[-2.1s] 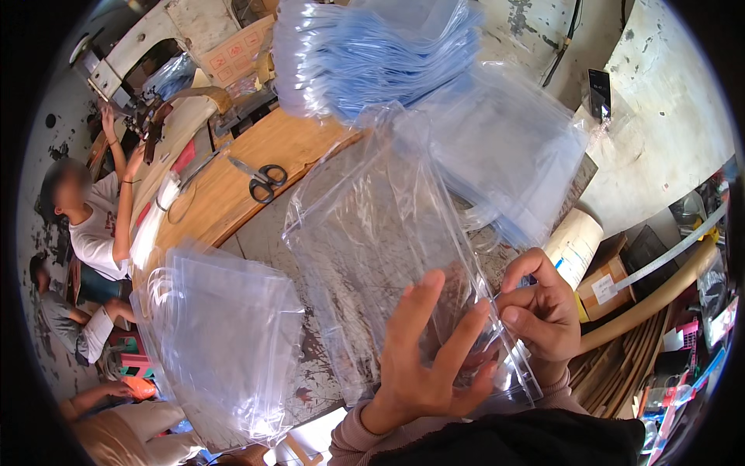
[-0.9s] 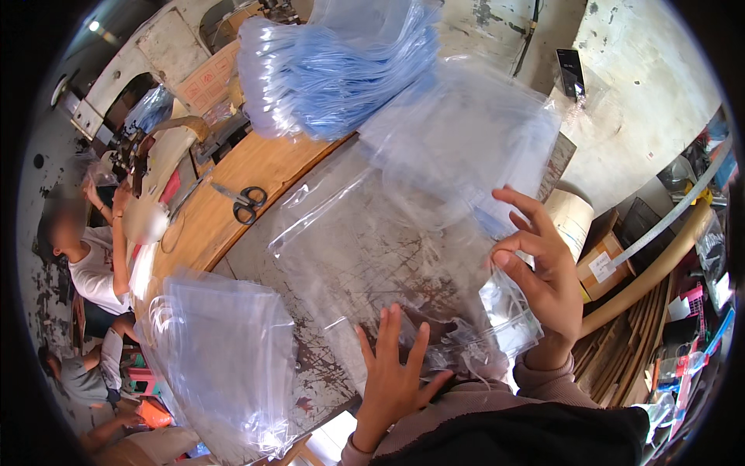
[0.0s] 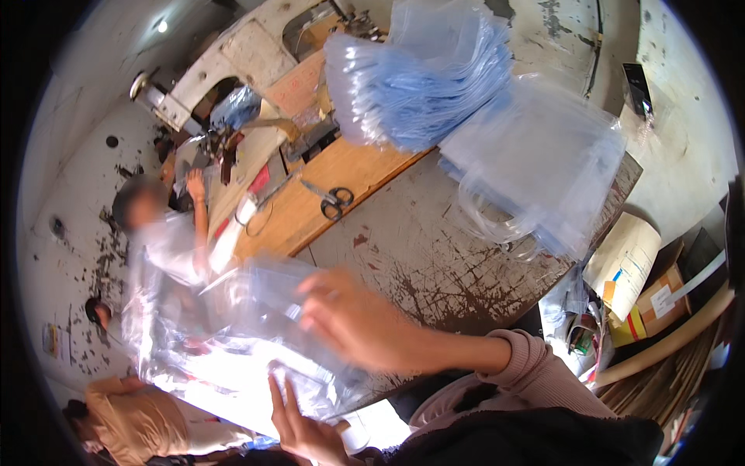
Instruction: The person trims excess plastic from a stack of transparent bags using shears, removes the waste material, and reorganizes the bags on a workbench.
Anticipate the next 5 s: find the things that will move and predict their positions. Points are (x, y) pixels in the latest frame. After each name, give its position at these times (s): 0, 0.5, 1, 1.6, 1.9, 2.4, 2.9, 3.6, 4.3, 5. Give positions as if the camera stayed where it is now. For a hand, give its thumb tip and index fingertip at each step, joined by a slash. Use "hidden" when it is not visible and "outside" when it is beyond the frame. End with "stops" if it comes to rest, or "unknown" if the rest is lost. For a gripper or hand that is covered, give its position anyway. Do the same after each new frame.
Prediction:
clear plastic bag with handles: (239, 344) (339, 316) (345, 313) (338, 311) (337, 317) (340, 318) (361, 313) stops
black-handled shears: (326, 197) (326, 197) (326, 197) (326, 197) (323, 191) (389, 208) (501, 371) (491, 373) stops
left hand: (302, 419)/(282, 382) (434, 363)/(412, 316) (428, 372)/(415, 323) (438, 348)/(413, 324) (435, 352)/(426, 342) (435, 355)/(440, 348) (452, 368)/(457, 354) (459, 372)/(462, 356) stops
right hand: (306, 325)/(312, 313) (444, 316)/(440, 310) (459, 330)/(459, 335) (380, 246)/(390, 242) (327, 207)/(328, 190) (404, 218)/(402, 194) (495, 416)/(506, 382) (481, 407)/(491, 383) stops

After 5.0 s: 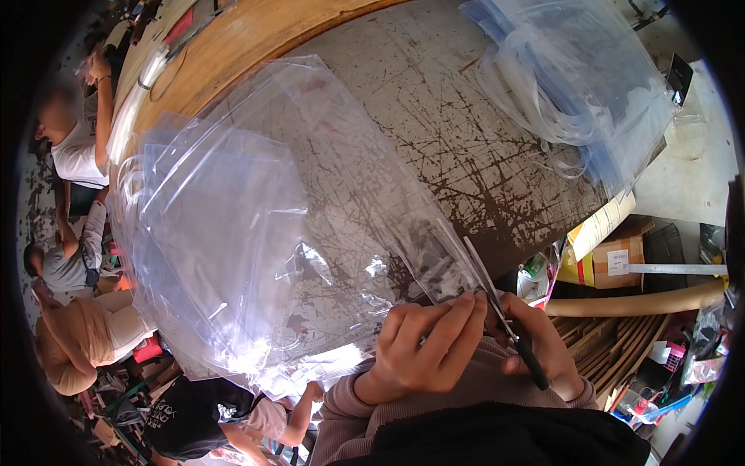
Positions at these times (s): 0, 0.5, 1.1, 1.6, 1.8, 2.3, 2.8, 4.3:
black-handled shears: (505, 324) (505, 323) (501, 317) (498, 317) (498, 315) (498, 315) (496, 313) (489, 313)
left hand: (462, 318)/(477, 298) (455, 317)/(475, 297) (453, 314)/(472, 295) (452, 319)/(474, 299) (455, 316)/(474, 298) (452, 325)/(474, 301) (453, 326)/(474, 303) (452, 335)/(477, 315)
right hand: (496, 372)/(492, 323) (505, 372)/(491, 323) (502, 365)/(491, 328) (490, 366)/(487, 322) (492, 364)/(488, 325) (490, 360)/(487, 318) (492, 360)/(487, 315) (486, 360)/(480, 313)

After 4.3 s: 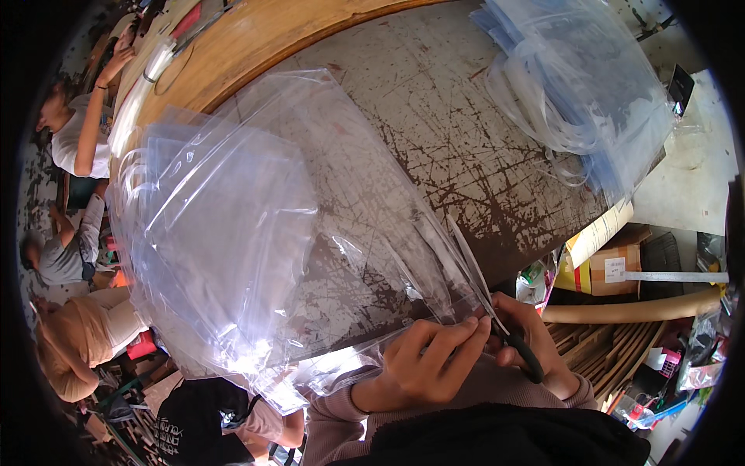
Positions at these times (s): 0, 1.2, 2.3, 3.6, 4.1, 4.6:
clear plastic bag with handles: (314, 235) (308, 228) (298, 222) (305, 224) (308, 220) (320, 215)
black-handled shears: (494, 317) (502, 305) (534, 175) (534, 175) (551, 194) (555, 273)
left hand: (456, 339)/(482, 319) (436, 300)/(414, 253) (436, 296)/(429, 263) (437, 304)/(432, 267) (454, 303)/(438, 257) (462, 292)/(452, 250)
right hand: (490, 363)/(483, 318) (505, 354)/(513, 300) (466, 290)/(466, 266) (574, 281)/(577, 267) (554, 241)/(562, 196) (551, 335)/(539, 278)

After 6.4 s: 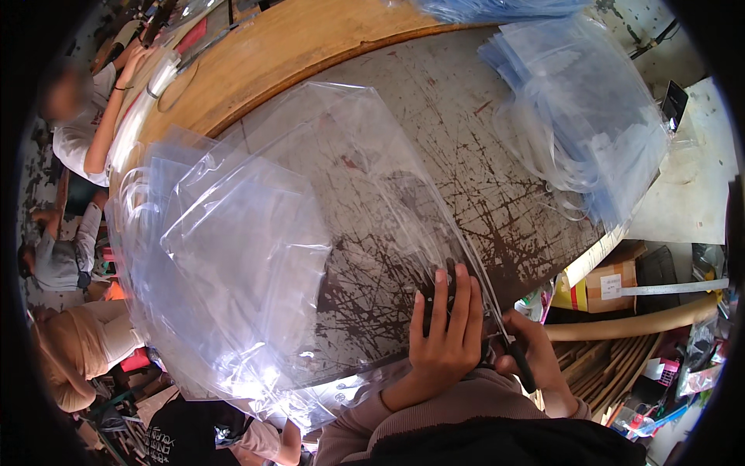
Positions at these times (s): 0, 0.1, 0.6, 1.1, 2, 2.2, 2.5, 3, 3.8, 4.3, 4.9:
clear plastic bag with handles: (324, 245) (324, 244) (325, 243) (323, 246) (351, 263) (348, 252) (349, 248) (350, 247) (353, 247) (353, 243) (342, 272)
black-handled shears: (502, 327) (502, 327) (501, 326) (502, 326) (522, 322) (516, 327) (523, 330) (525, 321) (526, 321) (528, 320) (523, 233)
left hand: (468, 307)/(466, 282) (467, 306)/(466, 283) (467, 307)/(467, 284) (474, 323)/(468, 291) (467, 239)/(460, 219) (469, 237)/(458, 227) (476, 236)/(466, 229) (475, 234)/(461, 227) (473, 234)/(455, 225) (468, 229)/(459, 225) (454, 282)/(446, 271)
right hand: (492, 366)/(493, 329) (494, 362)/(495, 325) (491, 365)/(491, 328) (491, 367)/(490, 329) (528, 369)/(506, 339) (520, 371)/(509, 340) (520, 375)/(528, 330) (523, 373)/(520, 319) (525, 374)/(513, 321) (522, 368)/(524, 316) (524, 285)/(542, 248)

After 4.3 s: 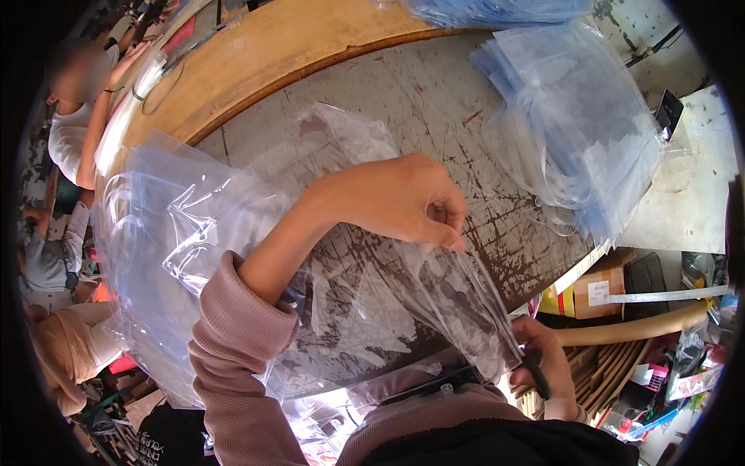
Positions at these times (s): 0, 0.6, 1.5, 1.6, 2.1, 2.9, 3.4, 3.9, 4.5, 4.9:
clear plastic bag with handles: (334, 259) (322, 288) (315, 287) (313, 311) (307, 275) (316, 266) (313, 268) (309, 276) stops
black-handled shears: (512, 338) (510, 249) (486, 215) stops
thin clear plastic strip: hidden hidden (457, 335) (459, 335) (463, 330) (387, 96) hidden hidden hidden hidden
left hand: (453, 246)/(443, 240) (437, 299)/(429, 287) (440, 295)/(430, 282) (450, 287)/(448, 275) (432, 367)/(468, 355) (439, 362)/(474, 351) (430, 353)/(470, 351) (426, 376)/(437, 372) (419, 362)/(429, 362) (416, 369)/(424, 362)
right hand: (506, 384)/(509, 329) (509, 299)/(529, 263) (476, 356)/(468, 349) (479, 351)/(467, 341) (469, 329)/(464, 308) outside unknown

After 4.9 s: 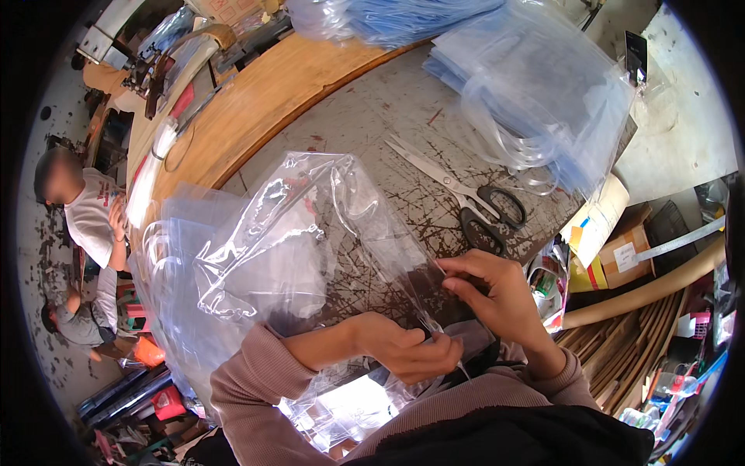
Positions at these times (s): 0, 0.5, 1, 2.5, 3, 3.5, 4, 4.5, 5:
clear plastic bag with handles: (332, 277) (333, 274) (335, 279) (67, 267) (301, 261) (302, 257) (308, 260) (305, 264) (297, 273)
left hand: (438, 349)/(443, 339) (442, 346)/(449, 340) (450, 377)/(467, 403) unknown
right hand: (450, 286)/(442, 264) (451, 286)/(451, 273) (472, 386)/(480, 291) (426, 294)/(419, 271) (439, 290)/(441, 259) (446, 269)/(442, 264) (454, 258)/(442, 258) (455, 261)/(448, 248) (424, 389)/(407, 323)

